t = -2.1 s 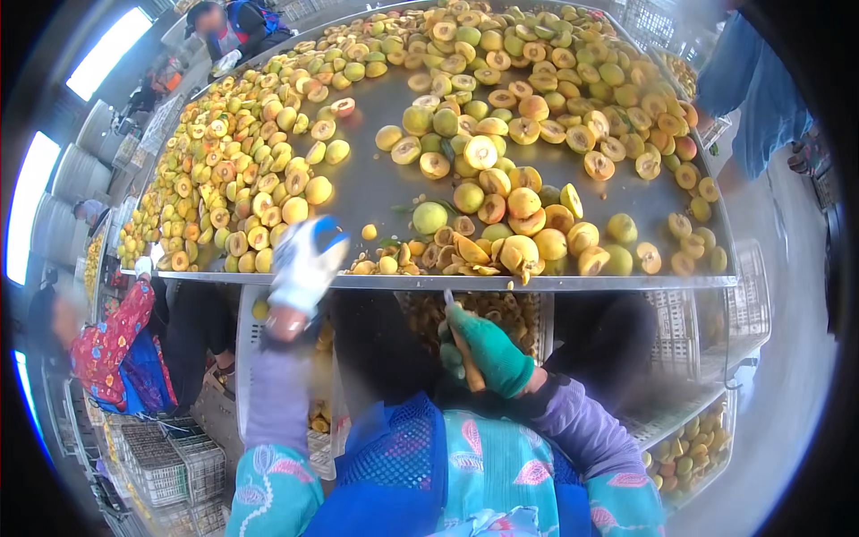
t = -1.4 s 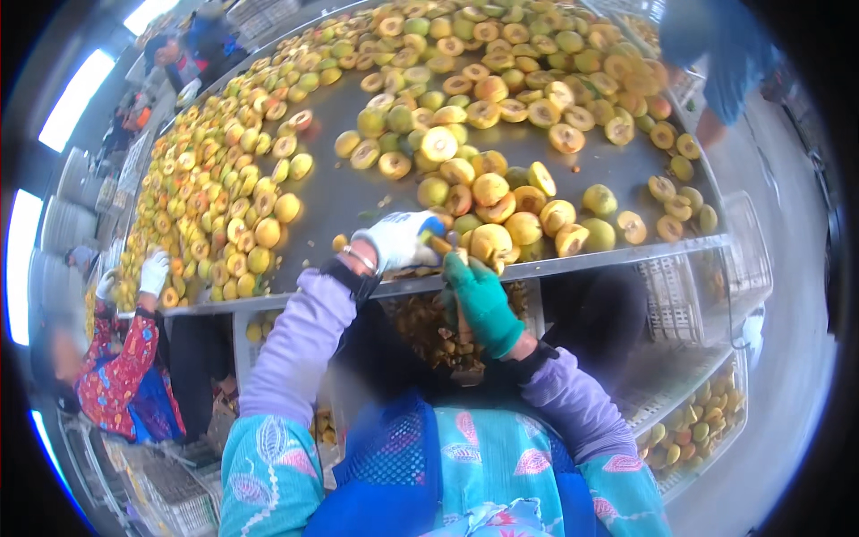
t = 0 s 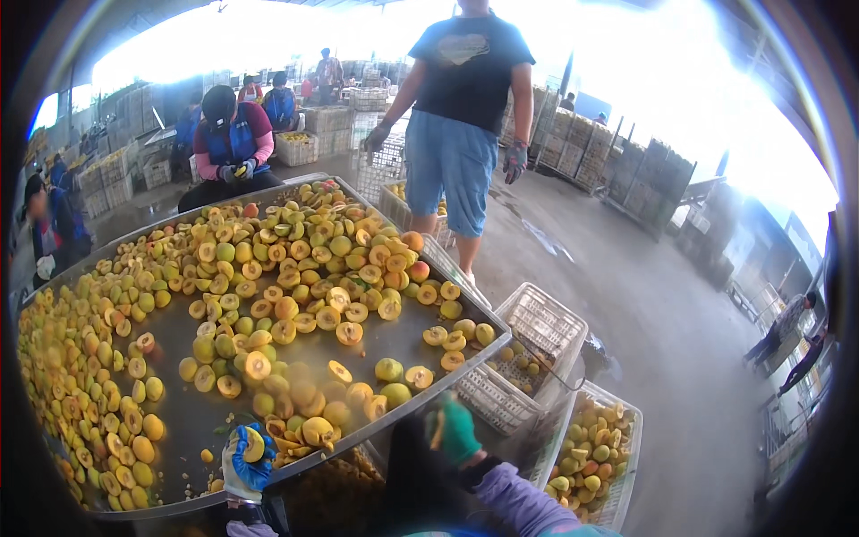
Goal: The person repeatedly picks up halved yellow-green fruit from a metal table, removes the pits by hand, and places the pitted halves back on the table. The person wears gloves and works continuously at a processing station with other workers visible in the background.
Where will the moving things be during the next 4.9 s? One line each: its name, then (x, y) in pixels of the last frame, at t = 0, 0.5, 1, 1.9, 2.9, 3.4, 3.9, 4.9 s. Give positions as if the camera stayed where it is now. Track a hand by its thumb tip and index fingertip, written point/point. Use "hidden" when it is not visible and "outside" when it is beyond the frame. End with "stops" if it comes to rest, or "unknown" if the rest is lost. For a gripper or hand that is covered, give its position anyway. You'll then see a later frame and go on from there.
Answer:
wooden-handled pitting knife: (438, 427) (331, 425) (314, 429) (302, 477) (309, 506) (296, 515) (323, 505) (294, 477)
yellow peach half: (251, 444) (277, 460) (254, 440) (282, 471) (289, 470) (249, 493) hidden hidden
yellow-green peach half: (263, 403) (263, 403) (263, 403) (263, 403) (263, 403) (263, 403) (264, 393) (282, 465)
left hand: (239, 429)/(253, 427) (289, 469)/(284, 451) (243, 426)/(256, 421) (287, 465)/(282, 450) (277, 449)/(294, 453) (243, 478)/(250, 473) (268, 405)/(258, 391) (275, 450)/(279, 442)
right hand: (444, 394)/(435, 407) (320, 414)/(325, 429) (310, 433)/(308, 436) (298, 490)/(308, 479) (286, 486)/(293, 508) (282, 493)/(297, 521) (304, 487)/(315, 508) (288, 490)/(296, 481)

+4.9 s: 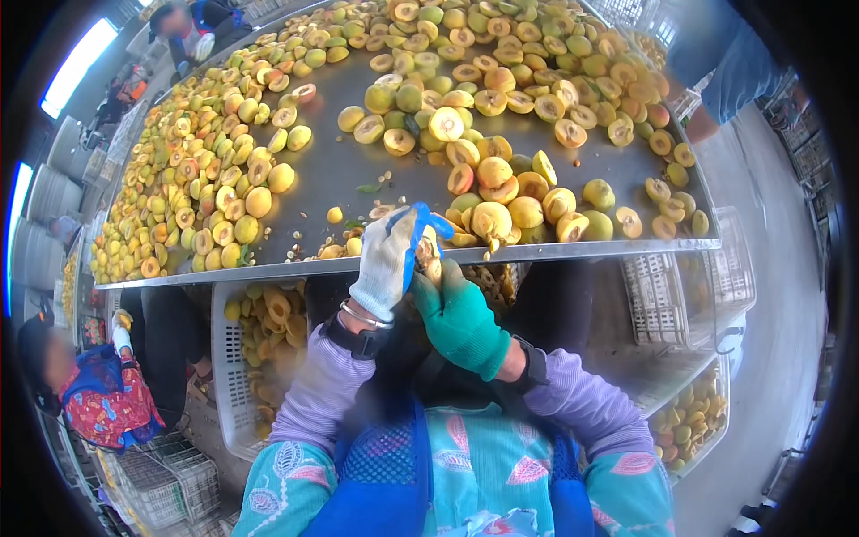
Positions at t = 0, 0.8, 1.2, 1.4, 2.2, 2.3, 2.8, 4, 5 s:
wooden-handled pitting knife: (431, 268) (413, 300) (440, 311) (456, 275) (427, 246) (427, 250) (435, 254) (434, 327) (425, 251)
yellow-green peach half: (425, 247) (399, 244) hidden hidden hidden hidden hidden hidden hidden
pale-fleshed peach half: (446, 124) (446, 124) (446, 124) (440, 123) (416, 222) (417, 226) (429, 228) hidden hidden
yellow peach half: (399, 141) (399, 141) (399, 141) (399, 141) (399, 141) (399, 141) (399, 141) (399, 141) (418, 226)
left hand: (425, 224)/(435, 216) (379, 217)/(410, 230) (367, 153)/(353, 150) (449, 128)/(430, 101) (416, 216)/(418, 198) (418, 222)/(421, 202) (438, 227)/(436, 207) (341, 167)/(323, 175) (425, 206)/(433, 208)
right hand: (414, 282)/(429, 274) (404, 261)/(398, 300) (422, 274)/(420, 302) (450, 241)/(441, 261) (413, 254)/(430, 256) (415, 258)/(432, 260) (422, 265)/(434, 266) (419, 291)/(416, 323) (411, 260)/(424, 253)

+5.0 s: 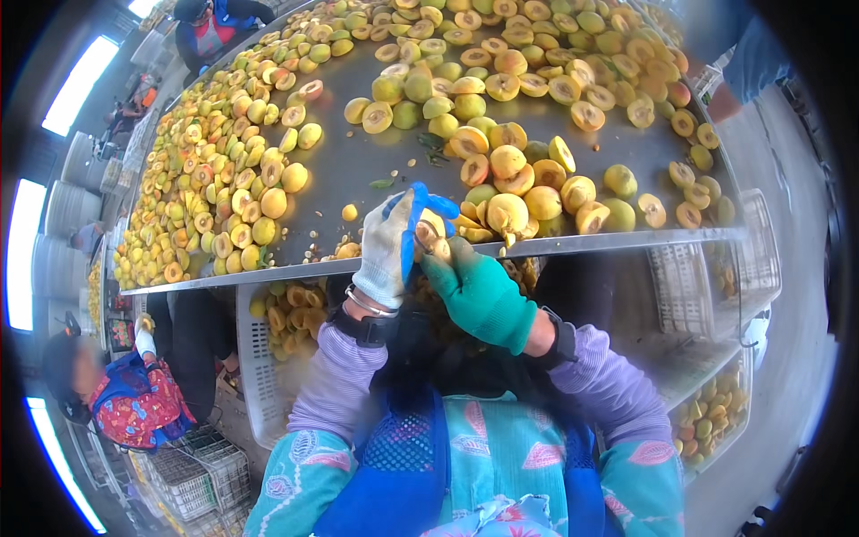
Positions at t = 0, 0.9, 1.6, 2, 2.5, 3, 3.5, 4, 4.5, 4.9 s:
wooden-handled pitting knife: (439, 250) (443, 248) (452, 293) (408, 343) (447, 342) (483, 261) (452, 250) (452, 259) (456, 258) (459, 261)
yellow peach half: (428, 228) (442, 220) (456, 228) (389, 279) hidden hidden hidden hidden hidden hidden
large yellow-orange peach half: (506, 213) (506, 213) (506, 213) (506, 213) (506, 213) (423, 190) (435, 227) (426, 224) (449, 237) (456, 233)
left hand: (435, 206)/(444, 207) (421, 183)/(449, 194) (463, 194)/(475, 220) (379, 226)/(409, 250) (330, 246)/(321, 239) (401, 168)/(432, 163) (439, 217)/(443, 196) (425, 220)/(427, 191) (454, 230)/(457, 208) (443, 202)/(462, 210)
right hand: (423, 261)/(439, 251) (422, 257)/(437, 250) (444, 245)/(433, 286) (382, 293)/(390, 333) (425, 311)/(430, 340) (468, 267)/(465, 272) (437, 257)/(448, 258) (445, 262)/(452, 258) (441, 266)/(450, 251) (442, 262)/(435, 268)

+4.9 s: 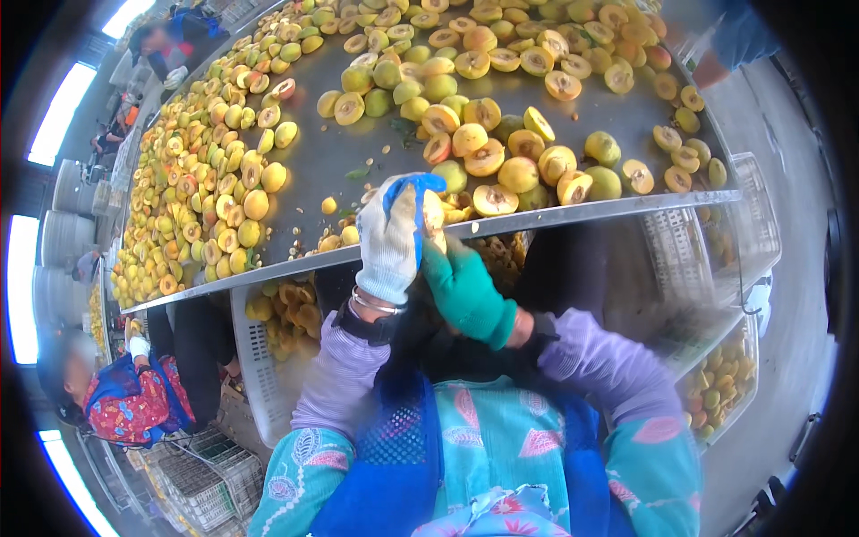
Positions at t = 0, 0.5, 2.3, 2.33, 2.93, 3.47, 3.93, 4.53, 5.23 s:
wooden-handled pitting knife: (438, 242) (446, 275) (386, 305) (384, 307) (446, 288) (424, 238) (426, 236) (427, 226) (423, 308)
large yellow-orange peach half: (428, 212) (428, 219) (364, 242) (362, 243) hidden hidden hidden hidden hidden
red-blushed peach half: (436, 149) (436, 149) (436, 149) (436, 149) (436, 149) (397, 204) (409, 213) (422, 198) hidden
left hand: (413, 182)/(435, 189) (423, 190)/(432, 186) (345, 210)/(382, 216) (341, 212)/(381, 215) (425, 150)/(404, 148) (402, 196)/(412, 185) (414, 203)/(415, 183) (411, 178)/(436, 184) (292, 273)/(280, 274)
right hand: (419, 245)/(414, 251) (424, 234)/(416, 270) (370, 259)/(371, 309) (371, 257)/(373, 306) (430, 263)/(428, 289) (415, 249)/(428, 246) (414, 243)/(423, 247) (414, 226)/(399, 240) (403, 271)/(408, 308)

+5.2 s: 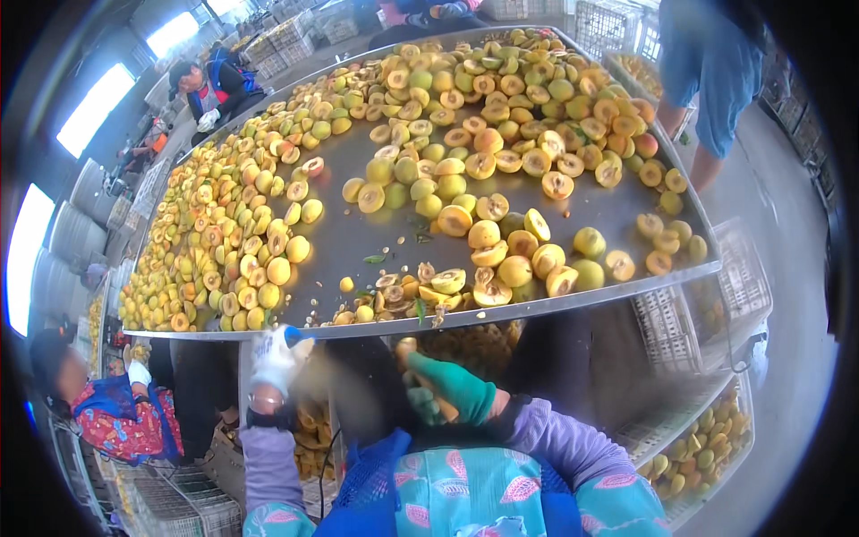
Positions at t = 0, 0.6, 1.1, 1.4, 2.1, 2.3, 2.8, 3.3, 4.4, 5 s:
wooden-handled pitting knife: (424, 381) (466, 285) (443, 302) (434, 310) hidden hidden hidden hidden (450, 287) (439, 289)
orange-yellow peach half: (455, 220) (429, 249) (428, 283) (423, 290) (439, 283) (442, 282) (446, 278) hidden hidden hidden
left hand: (308, 340)/(296, 339) (436, 247)/(438, 239) (436, 276)/(432, 259) (421, 268)/(429, 270) (444, 281)/(445, 272) (437, 262)/(439, 258) (433, 250)/(443, 248) (411, 259)/(421, 247) (351, 292)/(340, 281) (411, 290)/(419, 281)
right hand: (409, 350)/(411, 381) (452, 290)/(470, 289) (429, 311)/(448, 311) (418, 321)/(437, 314) (429, 317)/(424, 346) (424, 300)/(414, 328) (424, 303)/(421, 328) (405, 310)/(394, 342) (435, 307)/(447, 309) (421, 263)/(425, 274)

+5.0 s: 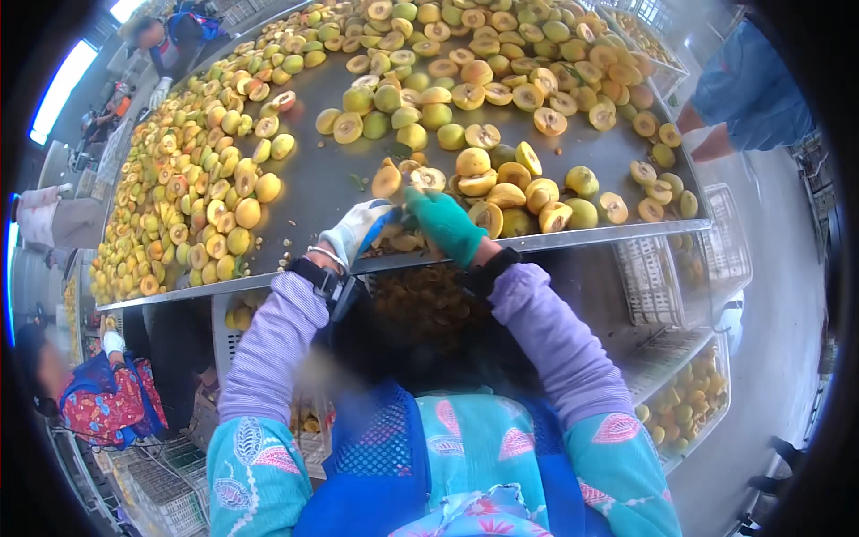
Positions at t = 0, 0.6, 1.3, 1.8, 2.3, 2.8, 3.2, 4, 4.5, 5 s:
wooden-handled pitting knife: (421, 222) (428, 188) (400, 257) (402, 265) (391, 331) (478, 239) (456, 211) (410, 260) (404, 264) (404, 282)
orange-yellow peach half: (387, 181) (397, 184) (389, 235) (394, 240) (269, 300) hidden hidden hidden hidden hidden
yellow-green peach half: (427, 179) (427, 179) (427, 179) (427, 179) (427, 179) (432, 187) (411, 230) (396, 240) (401, 236) (435, 224)
left hand: (390, 224)/(399, 214) (400, 192)/(387, 174) (374, 209)/(392, 210) (375, 211)/(407, 220) (279, 270)/(278, 273) (440, 204)/(432, 179) (408, 228)/(413, 215) (399, 232)/(399, 210) (388, 245)/(388, 224) (414, 182)/(427, 215)
right hand: (403, 194)/(405, 206) (424, 189)/(435, 201) (387, 270)/(411, 265) (389, 277)/(412, 272) (369, 294)/(372, 333) (462, 219)/(458, 228) (433, 213)/(438, 216) (397, 268)/(414, 272) (387, 281)/(378, 271) (406, 231)/(383, 274)

